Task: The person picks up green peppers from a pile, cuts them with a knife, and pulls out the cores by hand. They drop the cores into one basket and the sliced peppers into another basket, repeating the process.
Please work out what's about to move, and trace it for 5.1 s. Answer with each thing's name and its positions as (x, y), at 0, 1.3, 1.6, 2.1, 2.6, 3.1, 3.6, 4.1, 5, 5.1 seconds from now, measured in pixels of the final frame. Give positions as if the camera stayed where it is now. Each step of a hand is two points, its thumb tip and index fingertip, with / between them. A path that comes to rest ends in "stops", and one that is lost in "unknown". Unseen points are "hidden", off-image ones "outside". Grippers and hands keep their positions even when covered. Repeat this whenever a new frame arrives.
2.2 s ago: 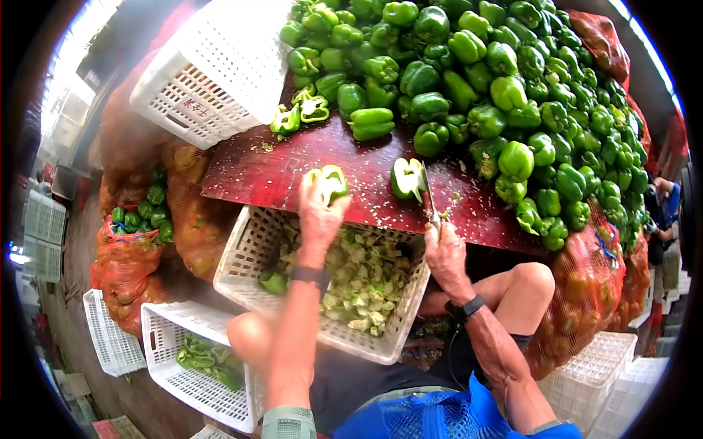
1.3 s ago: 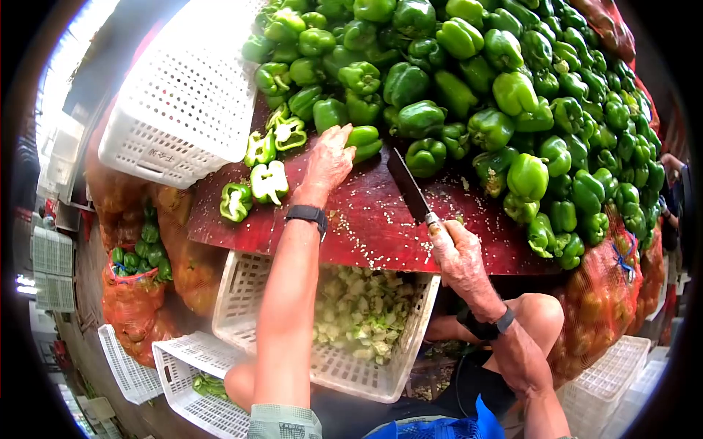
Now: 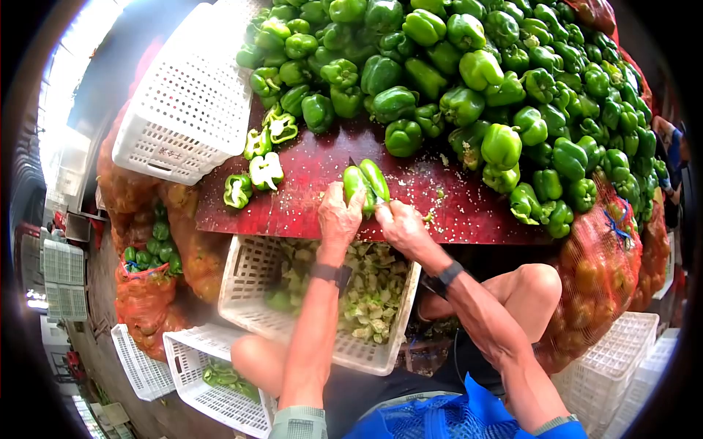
kitchen knife with wooden handle: (368, 189) (459, 180) (464, 177) (438, 203) (432, 206) (414, 200) (414, 216) (476, 200) (451, 191) (455, 190)
green bell pepper: (365, 183) (290, 185) stops
green bell pepper: (403, 137) (403, 137) (405, 139) (399, 201) (399, 194) (403, 194) (400, 202) (422, 181) (317, 190) (317, 190)
dark green bell pepper: (393, 104) (393, 104) (393, 104) (393, 104) (393, 104) (393, 104) (393, 104) (393, 104) (393, 104) (396, 137)
left hand: (358, 187)/(345, 186) (396, 136)/(376, 118) (411, 129)/(394, 119) (401, 209)/(385, 180) (398, 202)/(384, 179) (396, 198)/(387, 181) (395, 184)/(372, 165) (424, 198)/(419, 183) (401, 141)/(378, 114) (411, 146)/(395, 120)
right hand: (385, 207)/(385, 212) (470, 210)/(466, 220) (472, 209)/(469, 218) (452, 234)/(454, 239) (451, 246)/(452, 244) (431, 231)/(441, 232) (430, 250)/(437, 245) (483, 226)/(485, 235) (462, 222)/(462, 227) (467, 220)/(466, 226)

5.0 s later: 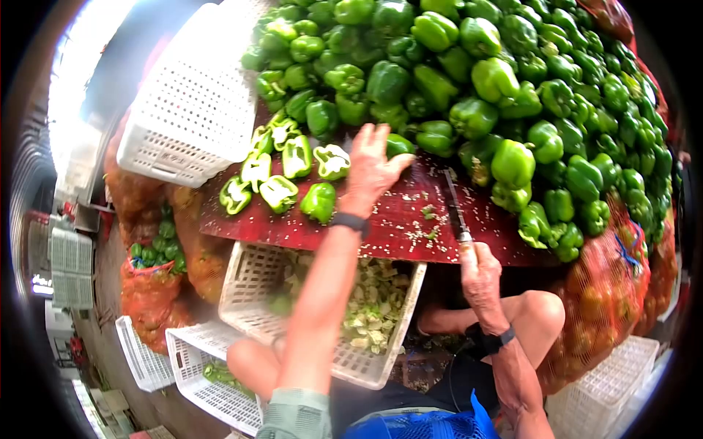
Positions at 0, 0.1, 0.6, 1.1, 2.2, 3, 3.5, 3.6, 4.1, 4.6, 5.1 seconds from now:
kitchen knife with wooden handle: (456, 211) (460, 209) (424, 239) (418, 242) (473, 212) (467, 216) (463, 228) (453, 231) (423, 219) (411, 219) (481, 202)
dark green bell pepper: (398, 147) (402, 149) (387, 229) (382, 233) (422, 200) (341, 178) stops
green bell pepper: (436, 138) (436, 138) (436, 138) (436, 138) (436, 138) (435, 133) (406, 204) (401, 210) (399, 208) (383, 210) (395, 174)
left hand: (406, 154)/(383, 125) (417, 159)/(401, 131) (393, 243)/(378, 215) (385, 242)/(374, 217) (437, 215)/(421, 176) (451, 149)/(451, 124) (407, 221)/(407, 192) (399, 234)/(396, 204) (393, 225)/(393, 200) (384, 222)/(378, 193) (422, 176)/(420, 174)
right hand: (465, 245)/(465, 250) (471, 242)/(470, 248) (450, 278)/(446, 276) (449, 277)/(451, 279) (483, 251)/(482, 254) (475, 253)/(480, 259) (475, 262)/(475, 266) (469, 269)/(469, 274) (441, 254)/(445, 262) (429, 249)/(433, 251) (492, 245)/(488, 246)

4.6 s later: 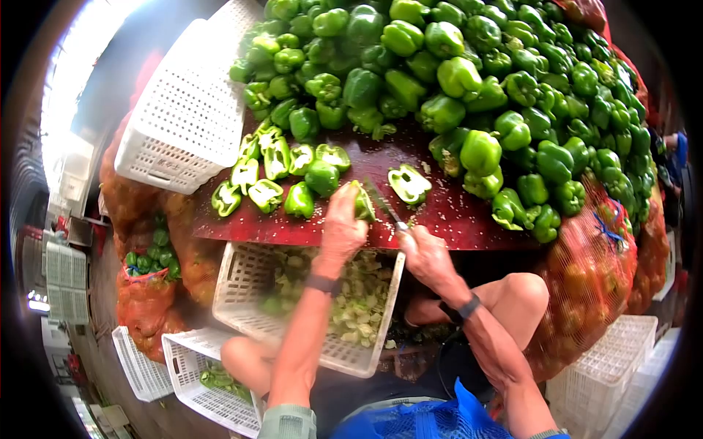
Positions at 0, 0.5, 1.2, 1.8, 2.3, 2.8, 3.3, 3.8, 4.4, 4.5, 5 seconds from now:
kitchen knife with wooden handle: (386, 207) (451, 189) (487, 180) (453, 214) (433, 210) (399, 196) (473, 183) (458, 183) (495, 175) (495, 173) (509, 175)
green bell pepper: (360, 202) (372, 169) (345, 161) stops
light green bell pepper: (480, 153) (480, 153) (460, 159) (426, 206) (405, 196) (403, 194) (419, 167) (376, 170) (370, 169) stops
long blemished green pepper: (448, 150) (448, 150) (448, 150) (448, 150) (448, 150) (448, 150) (448, 150) (448, 150) (458, 150) (458, 153) (466, 162)
left hand: (362, 213)/(355, 186) (396, 171)/(395, 169) (468, 164)/(454, 136) (429, 213)/(414, 186) (405, 208)/(391, 184) (397, 213)/(384, 190) (438, 193)/(437, 167) (369, 175)/(378, 163) (456, 150)/(443, 134) (462, 162)/(451, 149) (454, 159)/(446, 158)
right hand: (405, 235)/(408, 237) (464, 227)/(461, 229) (482, 217)/(483, 222) (462, 242)/(464, 250) (454, 244)/(454, 246) (409, 225)/(417, 226) (490, 218)/(487, 228) (476, 218)/(470, 232) (508, 209)/(493, 221) (506, 210)/(492, 220) (518, 209)/(503, 218)

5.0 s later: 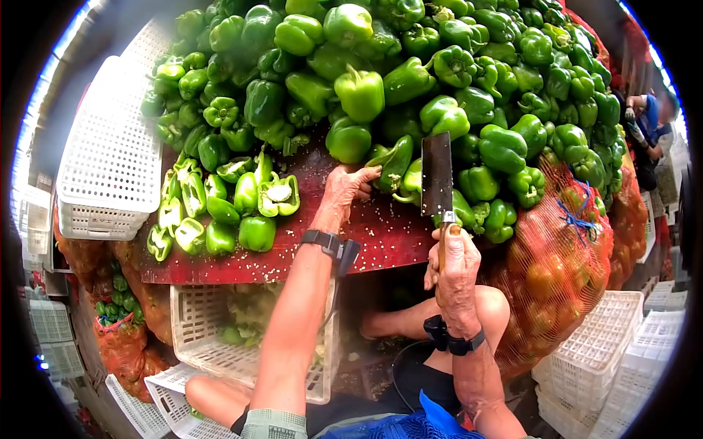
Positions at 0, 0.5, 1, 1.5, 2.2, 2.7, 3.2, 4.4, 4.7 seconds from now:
kitchen knife with wooden handle: (438, 182) (440, 183) (429, 187) (384, 209) (354, 227) (355, 228) (341, 246) (297, 278) (291, 284)
long blemished green pepper: (393, 164) (403, 166) (393, 172) (271, 232) (274, 238) (274, 238) (294, 255) (286, 277) (286, 279)
left hand: (374, 166)/(368, 164) (391, 169)/(376, 158) (376, 164)/(375, 167) (286, 234)/(287, 241) (275, 295)/(282, 290) (271, 276)/(265, 271) (287, 254)/(272, 231) (277, 282)/(270, 280) (278, 289)/(269, 282)
right hand: (453, 225)/(435, 236) (451, 225)/(436, 234) (440, 229)/(427, 239) (406, 253)/(403, 270) (380, 265)/(382, 274) (379, 267)/(382, 271) (366, 282)/(364, 279) (318, 306)/(331, 300) (310, 311)/(326, 305)

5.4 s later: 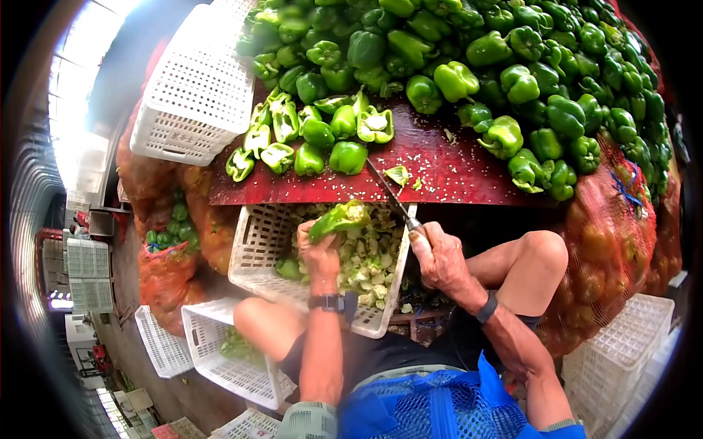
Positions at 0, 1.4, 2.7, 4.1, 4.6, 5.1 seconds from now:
kitchen knife with wooden handle: (395, 200) (393, 192) (431, 152) (435, 158) stops
long blemished green pepper: (338, 219) (374, 190) (351, 233) (351, 237) (341, 234) (208, 284)
left hand: (334, 230)/(317, 221) (371, 197)/(362, 189) (336, 247)/(331, 221) (291, 277)/(287, 250) (281, 257)/(283, 241) (191, 304)/(191, 296)
right hand: (414, 233)/(423, 235) (408, 219)/(416, 217) (418, 192)/(427, 177) (333, 239)/(332, 216) (317, 236)/(316, 228) (304, 260)/(305, 250)

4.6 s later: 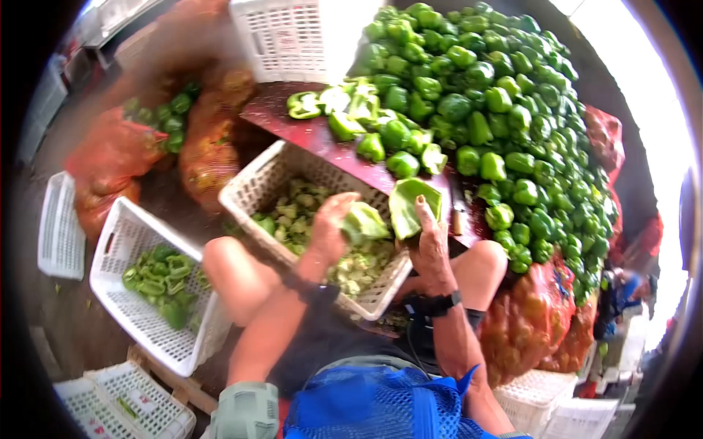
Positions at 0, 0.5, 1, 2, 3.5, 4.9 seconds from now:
long blemished green pepper: (390, 215) (236, 180) (186, 306) stops
wrinkled green bell pepper: (504, 241) (504, 241) (504, 241) (490, 239) (356, 216) (390, 219)
left hand: (351, 202)/(358, 190) (205, 187)/(209, 179) (131, 242)/(127, 233) (401, 242)/(404, 232) (357, 222)/(359, 199) (318, 210)/(307, 187)
right hand: (420, 200)/(412, 196) (394, 213)/(387, 207) (518, 211)/(515, 212) (501, 229)/(500, 226) (372, 229)/(379, 204) (417, 192)/(391, 193)

